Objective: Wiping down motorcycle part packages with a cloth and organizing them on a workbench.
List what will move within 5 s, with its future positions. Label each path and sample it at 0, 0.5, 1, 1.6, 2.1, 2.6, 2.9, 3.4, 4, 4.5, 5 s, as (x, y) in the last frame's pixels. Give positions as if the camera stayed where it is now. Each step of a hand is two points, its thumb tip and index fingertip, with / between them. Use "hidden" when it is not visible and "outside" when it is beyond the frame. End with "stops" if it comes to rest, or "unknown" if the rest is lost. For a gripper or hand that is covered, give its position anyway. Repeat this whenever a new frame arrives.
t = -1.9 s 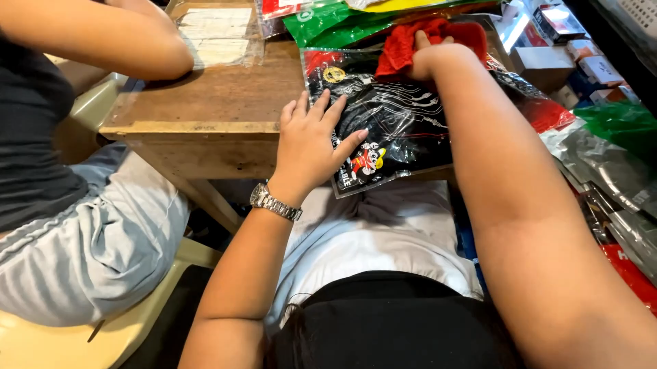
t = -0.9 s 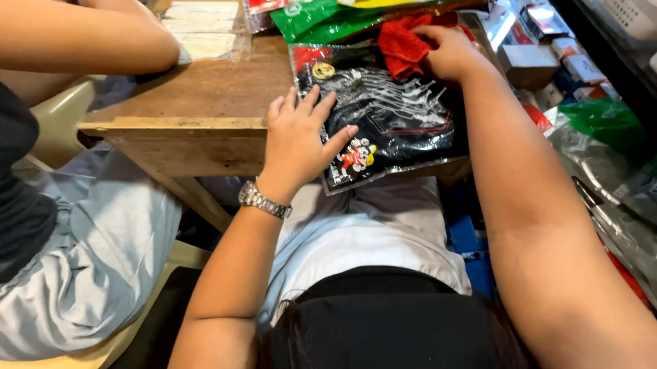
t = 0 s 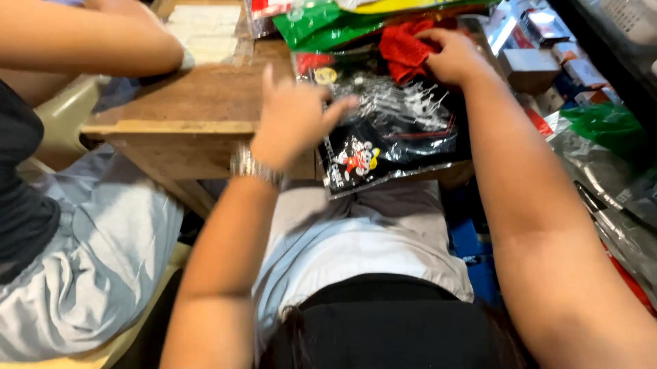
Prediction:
red cloth: (409, 48) (387, 71) (394, 139) (430, 132) (429, 126) (454, 72) (376, 116) (481, 113) (382, 120) (411, 119) (452, 109)
black motorcycle cable package with clear back: (393, 115) (413, 108) (410, 104) (415, 108) (407, 104) (405, 104) (405, 107) (401, 102) (398, 109) (395, 106) (399, 99)
left hand: (355, 97)/(325, 111) (348, 100)/(335, 72) (339, 94)/(331, 69) (347, 97)/(332, 72) (342, 94)/(329, 70) (340, 93)/(331, 69) (316, 92)/(321, 89) (322, 89)/(330, 75) (308, 87)/(312, 75) (318, 85)/(319, 74) (318, 85)/(320, 70)
right hand: (425, 58)/(419, 40) (372, 86)/(364, 47) (410, 118)/(432, 69) (399, 134)/(396, 105) (390, 129)/(391, 96) (410, 55)/(425, 38) (330, 125)/(332, 81) (483, 79)/(484, 54) (342, 119)/(329, 109) (362, 127)/(358, 91) (427, 136)/(410, 108)

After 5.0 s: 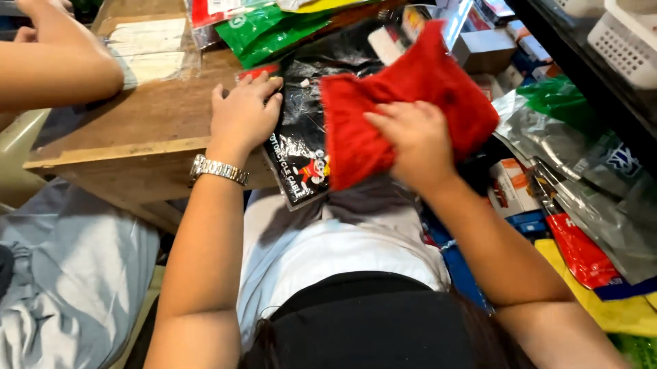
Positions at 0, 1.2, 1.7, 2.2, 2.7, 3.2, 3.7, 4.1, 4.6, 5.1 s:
red cloth: (409, 111) (552, 127) (354, 112) (417, 62) (344, 151) (398, 101) (327, 84) (407, 70) (345, 93) (412, 155)
black motorcycle cable package with clear back: (359, 105) (367, 115) (375, 112) (378, 102) (374, 106) (374, 107) (375, 108) (373, 107) (378, 111) (379, 106)
left hand: (278, 97)/(279, 82) (297, 107)/(295, 91) (292, 105)/(294, 92) (301, 104)/(293, 83) (283, 110)/(297, 84) (295, 106)/(295, 91) (290, 109)/(294, 88) (297, 105)/(297, 89) (293, 109)/(289, 94) (295, 106)/(295, 89)
right hand: (388, 139)/(368, 113) (495, 82)/(489, 88) (344, 129)/(332, 86) (385, 73)/(401, 55) (343, 142)/(325, 159) (397, 101)/(410, 77) (297, 81)/(316, 64) (395, 60)/(429, 53) (323, 101)/(340, 77) (398, 194)/(376, 159)

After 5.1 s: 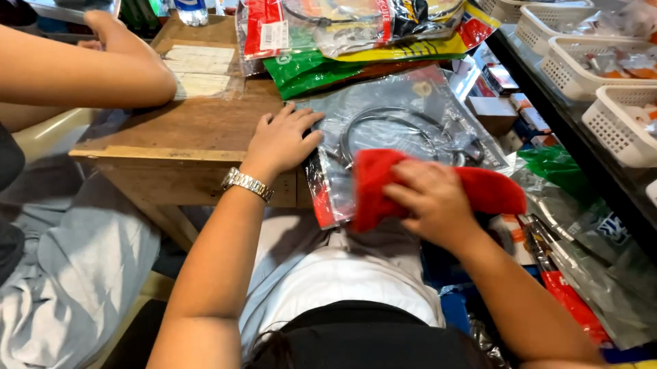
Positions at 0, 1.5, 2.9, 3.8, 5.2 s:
red cloth: (421, 189) (496, 199) (429, 146) (401, 105) (430, 102)
left hand: (320, 132)/(320, 117) (329, 142)/(319, 119) (319, 134)/(319, 117) (304, 134)/(319, 118) (318, 132)/(310, 114)
right hand: (404, 224)/(388, 189) (533, 164)/(562, 172) (394, 151)/(420, 154) (379, 101)/(402, 92) (402, 97)/(432, 79)

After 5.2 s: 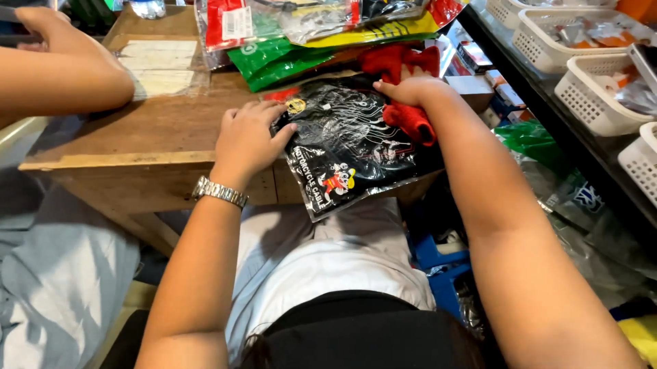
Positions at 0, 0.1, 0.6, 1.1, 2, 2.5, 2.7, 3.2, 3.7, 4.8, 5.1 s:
red cloth: (406, 87) (400, 87) (317, 113) (308, 115) (317, 133) (316, 124) (316, 110) (323, 105) (334, 135) (420, 163) (401, 162)
left hand: (292, 126)/(283, 107) (293, 130)/(283, 109) (282, 127)/(265, 86) (277, 119)/(268, 89) (281, 107)/(264, 86) (285, 112)/(271, 88) (286, 113)/(273, 90) (288, 116)/(285, 101) (274, 105)/(272, 87) (290, 128)/(294, 114) (290, 127)/(294, 115)
right hand: (377, 83)/(407, 63) (376, 87)/(392, 70) (286, 110)/(302, 97) (284, 121)/(293, 99) (289, 124)/(289, 126) (290, 111)/(295, 96) (297, 99)/(313, 90) (309, 98)/(318, 102) (314, 122)/(327, 137) (418, 142)/(427, 147) (406, 144)/(414, 144)

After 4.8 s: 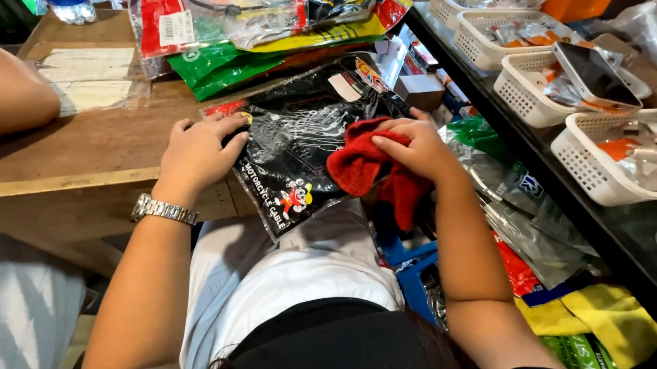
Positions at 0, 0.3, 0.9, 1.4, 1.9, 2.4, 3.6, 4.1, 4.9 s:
red cloth: (378, 164) (360, 165) (335, 151) (303, 178) (288, 166) (315, 158) (317, 124) (294, 168) (377, 139)
right hand: (375, 144)/(384, 148) (363, 147)/(371, 146) (310, 126)/(326, 110) (284, 186)/(323, 180) (254, 178)/(289, 156) (279, 130)/(313, 109) (319, 88)/(332, 88) (282, 170)/(286, 140) (346, 132)/(363, 103)

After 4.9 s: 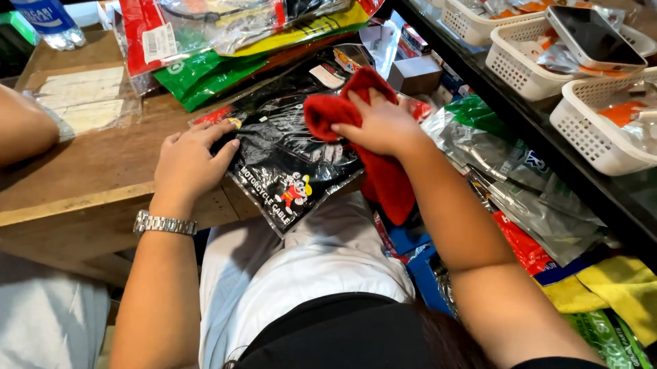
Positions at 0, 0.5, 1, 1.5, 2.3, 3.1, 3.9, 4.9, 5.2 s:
red cloth: (368, 128) (350, 90) (375, 88) (371, 92) (331, 91) (362, 88) (319, 98) (296, 154) (280, 167)
black motorcycle cable package with clear back: (310, 133) (306, 127) (308, 126) (308, 125) (307, 129) (299, 131) (295, 131) (308, 123) (304, 123)
left hand: (230, 144)/(234, 128) (232, 141)/(228, 125) (234, 142)/(230, 124) (234, 141)/(229, 127) (233, 139)/(228, 126) (231, 140)/(226, 126) (227, 141)/(222, 127) (216, 142)/(223, 124) (217, 142)/(225, 126)
right hand: (335, 125)/(350, 93) (325, 79)/(336, 64) (359, 64)/(375, 43) (358, 54)/(364, 49) (292, 96)/(284, 89) (306, 72)/(341, 73) (260, 105)/(262, 87) (213, 209)/(227, 142) (225, 222)/(223, 165)

